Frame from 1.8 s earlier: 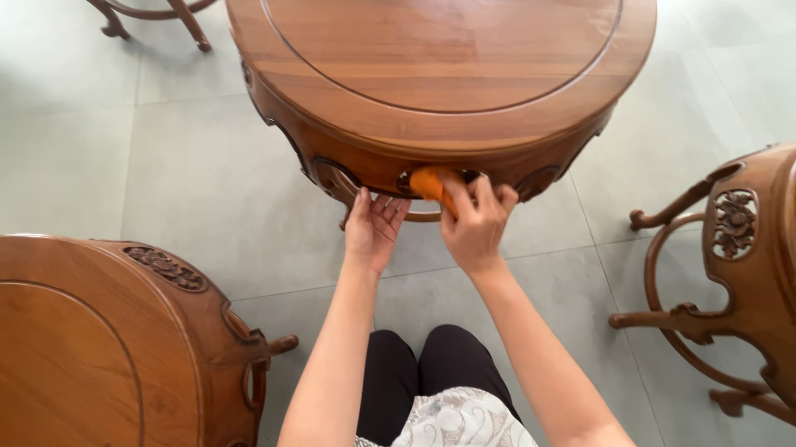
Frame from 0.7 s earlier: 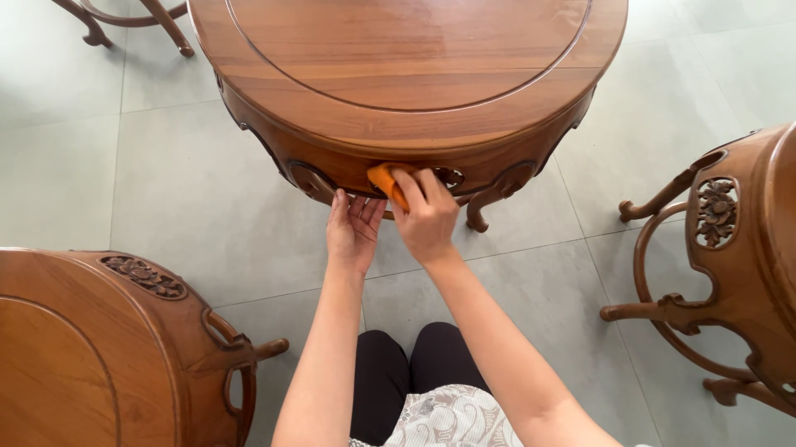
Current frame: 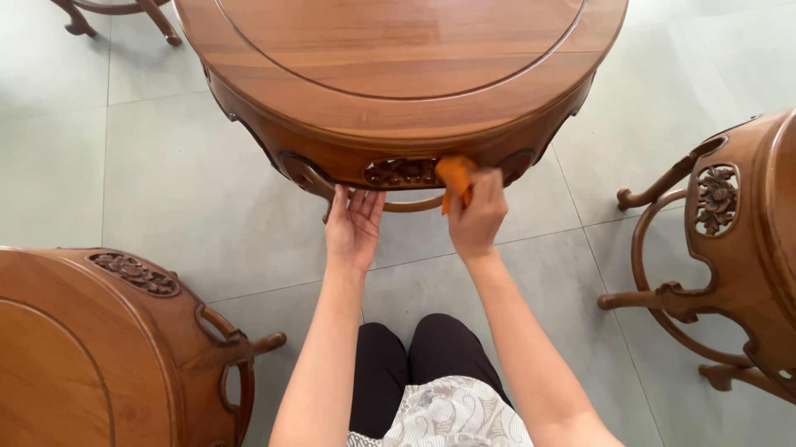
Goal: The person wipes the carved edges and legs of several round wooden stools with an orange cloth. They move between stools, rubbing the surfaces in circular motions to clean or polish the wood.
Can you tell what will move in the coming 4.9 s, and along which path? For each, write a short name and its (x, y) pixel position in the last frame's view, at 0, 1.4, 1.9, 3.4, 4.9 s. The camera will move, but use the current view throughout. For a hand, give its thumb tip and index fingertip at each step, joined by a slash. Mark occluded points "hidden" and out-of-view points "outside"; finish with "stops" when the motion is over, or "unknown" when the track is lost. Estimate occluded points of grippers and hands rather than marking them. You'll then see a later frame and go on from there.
orange cloth: (455, 178) (514, 166) (549, 129) (508, 153) (407, 246)
left hand: (336, 188)/(352, 179) (367, 189)/(400, 176) (373, 189)/(413, 176) (425, 200)/(427, 196) (394, 245)/(369, 202)
right hand: (448, 189)/(458, 178) (496, 179)/(514, 154) (525, 138)/(567, 108) (475, 181)/(505, 150) (429, 246)/(427, 208)

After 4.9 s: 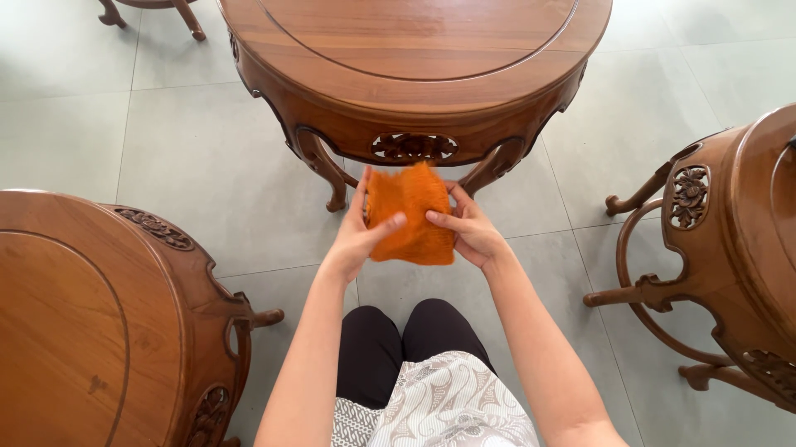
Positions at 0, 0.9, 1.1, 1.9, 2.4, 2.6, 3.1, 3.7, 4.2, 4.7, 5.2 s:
orange cloth: (409, 214) (399, 210) (392, 215) (304, 115) (298, 114) (304, 121) (274, 103) (286, 98) (313, 103) (329, 117) (349, 148)
left hand: (398, 209)/(378, 173) (382, 204)/(382, 195) (389, 217)/(390, 205) (356, 118)/(312, 99) (336, 116)/(297, 104) (358, 132)/(320, 112) (317, 104)/(278, 95) (330, 111)/(293, 95) (357, 122)/(317, 98) (377, 138)/(335, 110) (391, 177)/(366, 142)
right hand: (429, 212)/(429, 183) (431, 187)/(431, 184) (422, 181)/(422, 175) (418, 172)/(419, 169) (420, 172)/(424, 151) (420, 167)/(421, 148) (419, 164)/(422, 146) (417, 162)/(421, 143) (418, 166)/(422, 149) stops

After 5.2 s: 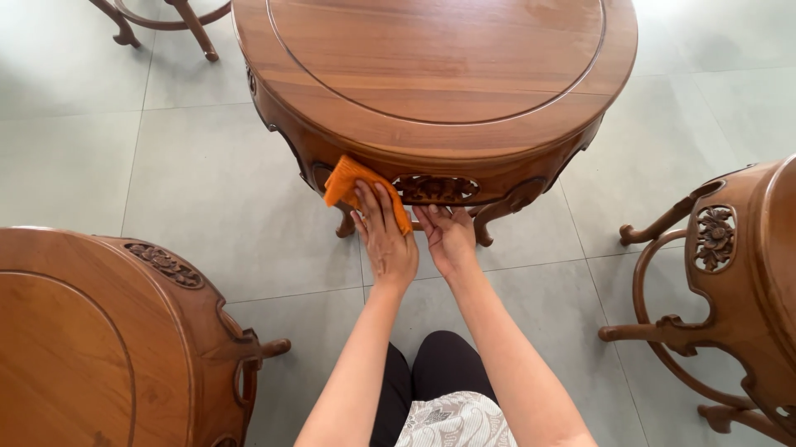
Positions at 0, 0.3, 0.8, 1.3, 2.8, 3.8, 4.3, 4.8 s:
orange cloth: (361, 187) (350, 174) (345, 172) (347, 172) (345, 170) (288, 156) (287, 152) (295, 168)
left hand: (405, 217)/(379, 182) (396, 191)/(356, 166) (391, 190)/(356, 162) (393, 188)/(355, 161) (393, 183)/(352, 159) (316, 157)/(283, 143) (323, 161)/(290, 146) (323, 175)/(294, 166)

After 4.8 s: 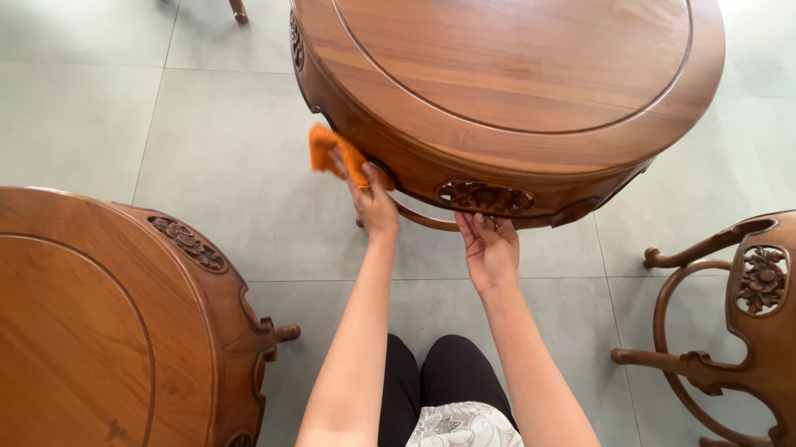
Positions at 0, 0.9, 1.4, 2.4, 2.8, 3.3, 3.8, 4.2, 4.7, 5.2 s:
orange cloth: (335, 153) (346, 171) (347, 180) (344, 182) (335, 180) (336, 180) (348, 185) (340, 179) stops
left hand: (365, 164)/(332, 150) (378, 181)/(355, 167) (367, 188)/(355, 176) (360, 188)/(353, 180) (355, 188)/(347, 176) (358, 191)/(343, 174) (369, 198)/(372, 187) (362, 193)/(348, 175) (363, 200)/(345, 181) (352, 194)/(353, 181)
right hand: (478, 215)/(484, 199) (380, 222)/(366, 207) (392, 211)/(362, 183) (393, 215)/(362, 197) (391, 216)/(369, 205) (388, 216)/(377, 210) (388, 216)/(380, 211) (386, 219)/(381, 215) (387, 224)/(384, 224) (382, 226)/(382, 228)

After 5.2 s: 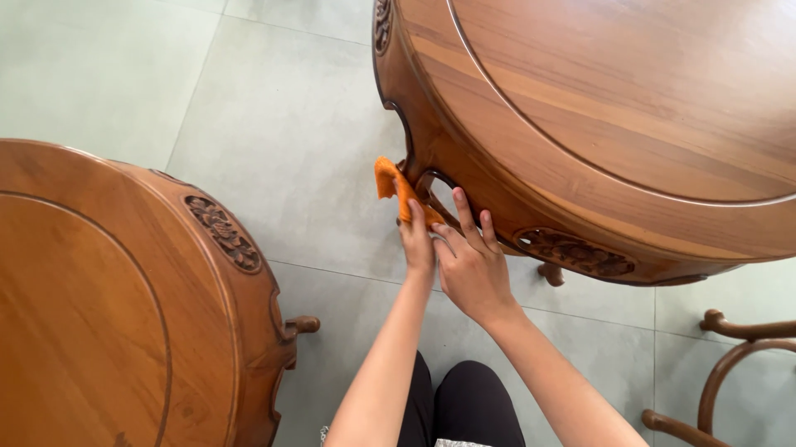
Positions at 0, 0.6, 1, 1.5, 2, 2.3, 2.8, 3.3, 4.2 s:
orange cloth: (398, 187) (407, 203) (394, 169) (425, 141) (519, 219) (536, 218) (592, 261) (611, 343) (612, 317)
left hand: (411, 200)/(411, 184) (396, 196)/(413, 190) (403, 179)/(399, 165) (483, 178)/(446, 137) (570, 264)/(547, 215) (563, 268)/(566, 219) (603, 326)/(625, 271) (665, 349)/(670, 333) (587, 295)/(583, 256)
right hand: (443, 246)/(441, 247) (437, 258)/(425, 250) (450, 274)/(439, 268) (496, 321)/(487, 311) (544, 351)/(538, 337) (553, 355)/(544, 341) (597, 346)/(604, 327) (589, 351)/(579, 318) (620, 318)/(630, 299)

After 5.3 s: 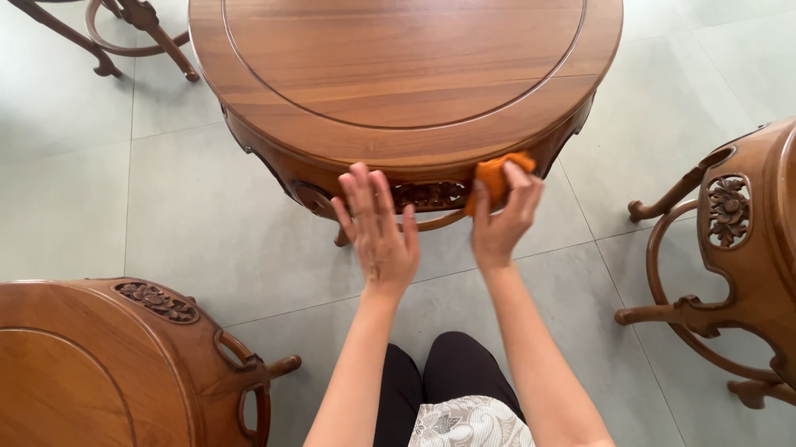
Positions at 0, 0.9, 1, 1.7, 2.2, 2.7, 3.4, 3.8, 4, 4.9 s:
orange cloth: (499, 178) (548, 151) (536, 169) (559, 142) (555, 154) (554, 167) (553, 160) (543, 183) (540, 195) (529, 201)
left hand: (408, 206)/(372, 173) (441, 199)/(410, 160) (442, 198)/(412, 159) (457, 207)/(425, 172) (456, 221)/(440, 185) (455, 222)/(438, 187) (457, 224)/(439, 190) stops
right hand: (481, 181)/(504, 166) (535, 158)/(545, 150) (532, 170)/(543, 165) (549, 148)/(558, 144) (550, 161)/(559, 157) (549, 166)/(558, 162) (549, 167)/(557, 164) (542, 184)/(549, 184) (543, 188)/(549, 190) (537, 193)/(538, 195)

